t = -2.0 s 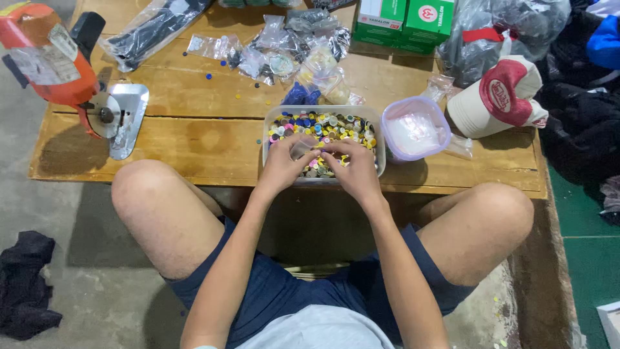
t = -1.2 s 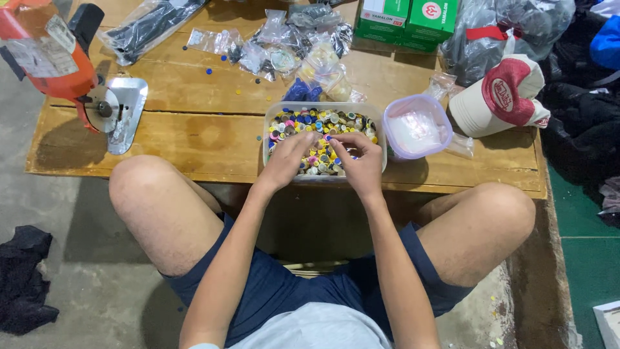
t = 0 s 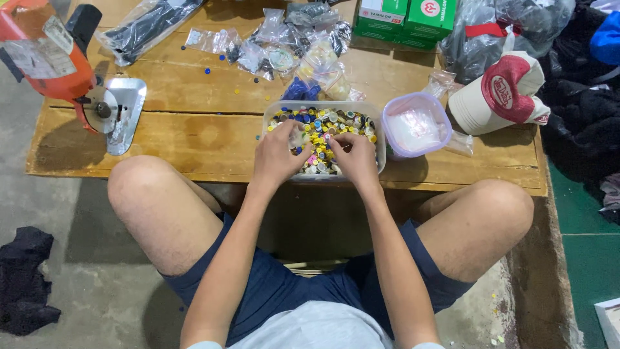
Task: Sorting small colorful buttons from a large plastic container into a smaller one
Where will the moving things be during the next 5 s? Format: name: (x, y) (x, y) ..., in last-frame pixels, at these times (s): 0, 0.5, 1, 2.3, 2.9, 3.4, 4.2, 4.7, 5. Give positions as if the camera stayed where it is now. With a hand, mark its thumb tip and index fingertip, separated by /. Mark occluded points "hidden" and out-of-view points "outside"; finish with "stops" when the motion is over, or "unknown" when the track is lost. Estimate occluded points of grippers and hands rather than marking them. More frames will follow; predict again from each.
small clear zip bag for blue buttons: (297, 139) (296, 146) (298, 145) (301, 143) (309, 146) (289, 131) (302, 149) (300, 146) (303, 151)
left hand: (311, 148)/(304, 132) (297, 151)/(300, 143) (297, 149)/(302, 140) (319, 145)/(321, 135) (313, 134)/(324, 150) (301, 117)/(298, 125) (311, 156)/(313, 145) (307, 148)/(314, 134) (310, 158)/(315, 148)
right hand: (330, 142)/(330, 139) (333, 139)/(331, 134) (332, 141)/(329, 136) (321, 146)/(323, 137) (320, 145)/(320, 137) (327, 145)/(324, 137) (322, 153)/(321, 145) stops

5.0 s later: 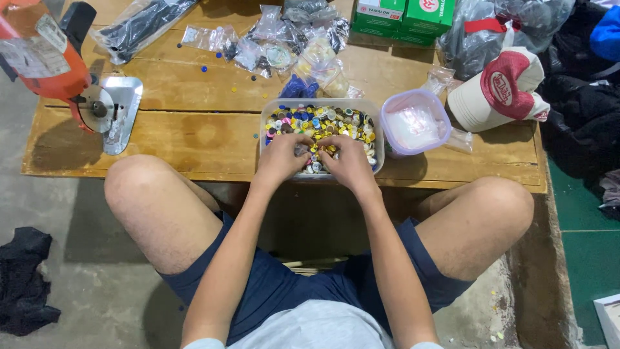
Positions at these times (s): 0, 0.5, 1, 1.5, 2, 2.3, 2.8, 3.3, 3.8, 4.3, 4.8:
small clear zip bag for blue buttons: (301, 149) (302, 147) (297, 143) (296, 151) (295, 153) (295, 151) (299, 146) (292, 141) stops
left hand: (309, 156)/(313, 146) (311, 148)/(316, 144) (303, 142)/(311, 135) (295, 154)/(305, 151) (302, 155)/(306, 152) (302, 153)/(305, 151) (312, 147)/(316, 142) (311, 141)/(314, 135) (309, 138)/(312, 131) (308, 135)/(312, 130) (313, 141)/(316, 135)
right hand: (321, 152)/(319, 142) (320, 150)/(318, 142) (317, 153)/(317, 145) (315, 155)/(317, 145) (316, 154)/(314, 145) (323, 151)/(321, 145) (317, 143)/(317, 136) (322, 142)/(319, 134) (327, 146)/(320, 135) (316, 164)/(312, 160) (331, 136)/(329, 126)

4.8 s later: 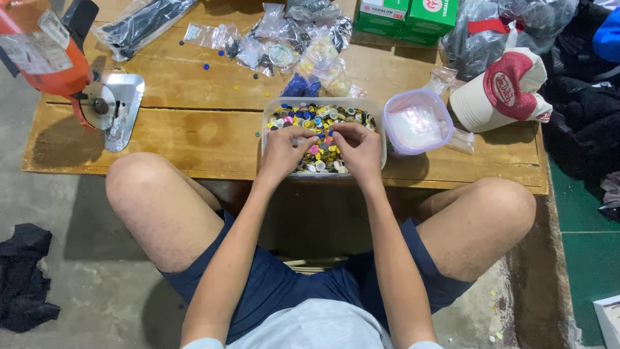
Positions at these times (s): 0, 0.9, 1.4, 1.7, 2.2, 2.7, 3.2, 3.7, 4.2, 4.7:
small clear zip bag for blue buttons: (297, 142) (297, 138) (302, 142) (303, 141) (309, 142) (308, 147) (309, 153) (312, 150) (322, 139) (313, 140)
blue button: (330, 133) (324, 135) (321, 141) (330, 129) (325, 130) (316, 142) hidden hidden hidden hidden
left hand: (315, 140)/(318, 134) (315, 132)/(318, 128) (319, 139)/(321, 131) (327, 132)/(322, 131) (328, 143)/(327, 121) (325, 155)/(323, 145) (315, 164)/(318, 153) (326, 166)/(331, 135) (326, 151)/(324, 139) (322, 145)/(323, 121)
right hand: (333, 135)/(332, 125) (326, 137)/(323, 126) (319, 144)/(319, 132) (331, 134)/(332, 126) (328, 134)/(330, 125) (316, 143)/(316, 135) (310, 151)/(304, 155) (310, 149)/(310, 147) (337, 126)/(341, 126) (327, 133)/(325, 127)

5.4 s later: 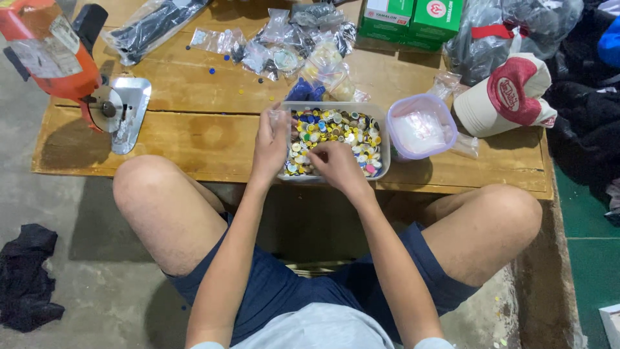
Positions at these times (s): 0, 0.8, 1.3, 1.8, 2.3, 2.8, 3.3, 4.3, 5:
small clear zip bag for blue buttons: (278, 121) (315, 142) (288, 119) (309, 133) (307, 133) (302, 129) (308, 132) (313, 152) (314, 154)
left hand: (284, 114)/(281, 104) (324, 151)/(328, 128) (297, 111)/(295, 98) (320, 132)/(322, 112) (318, 131)/(319, 112) (313, 122)/(310, 112) (316, 128)/(314, 117) (323, 163)/(322, 151) (321, 165)/(323, 152)
right hand: (308, 155)/(305, 154) (333, 132)/(329, 130) (351, 134)/(353, 123) (320, 142)/(324, 127) (375, 116)/(373, 115) (352, 128)/(356, 136) (348, 147)/(329, 135) (334, 163)/(333, 157) (335, 154)/(331, 150)

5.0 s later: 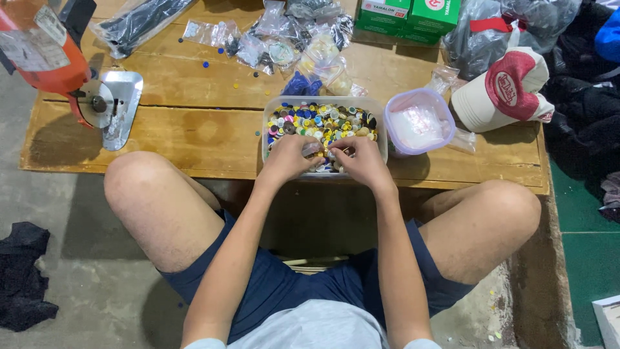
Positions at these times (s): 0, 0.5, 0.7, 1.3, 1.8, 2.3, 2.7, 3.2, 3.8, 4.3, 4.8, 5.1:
small clear zip bag for blue buttons: (311, 149) (312, 150) (313, 152) (311, 149) (309, 145) (316, 147) (311, 140) (316, 138) (323, 118) (327, 119) (332, 125) (331, 125)
blue button: hidden (332, 146) (332, 146) (326, 148) (329, 141) (323, 135) (314, 140) hidden hidden hidden hidden hidden
left hand: (319, 161)/(320, 148) (322, 160)/(324, 149) (322, 164)/(324, 151) (320, 157)/(321, 147) (320, 147)/(324, 139) (322, 161)/(327, 141) (319, 152)/(320, 133) (320, 157)/(320, 126) (315, 131)/(302, 100) (311, 132)/(299, 95) (319, 138)/(305, 102) (317, 140)/(309, 105)
right hand: (333, 150)/(328, 146) (340, 142)/(335, 138) (343, 139)/(338, 135) (333, 150)/(329, 141) (331, 145)/(328, 136) (324, 135)/(323, 126) (315, 143)/(311, 134) (326, 137)/(319, 134) (336, 127)/(331, 121) (331, 132)/(327, 122) (325, 138)/(328, 128) (323, 137)/(328, 128)

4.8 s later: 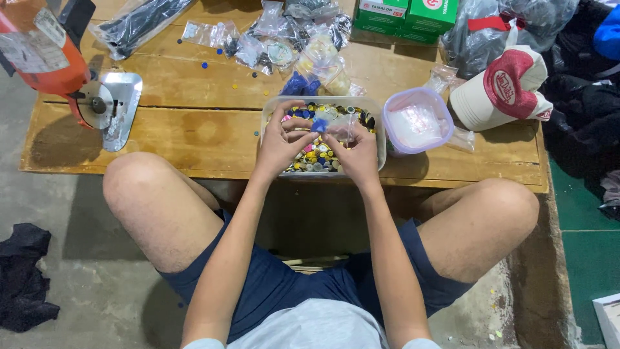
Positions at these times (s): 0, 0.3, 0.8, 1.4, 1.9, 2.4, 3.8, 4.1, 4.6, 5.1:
small clear zip bag for blue buttons: (329, 124) (329, 124) (329, 126) (327, 126) (328, 125) (329, 123) (323, 122) (320, 119) (314, 132) (315, 139)
left hand: (317, 137)/(303, 102) (315, 139)/(306, 104) (317, 137)/(316, 112) (315, 136)/(312, 113) (316, 135)/(313, 113) (317, 132)/(311, 112) (312, 134)/(306, 111) (303, 127)/(298, 105) (309, 142)/(317, 120) (310, 146)/(322, 116)

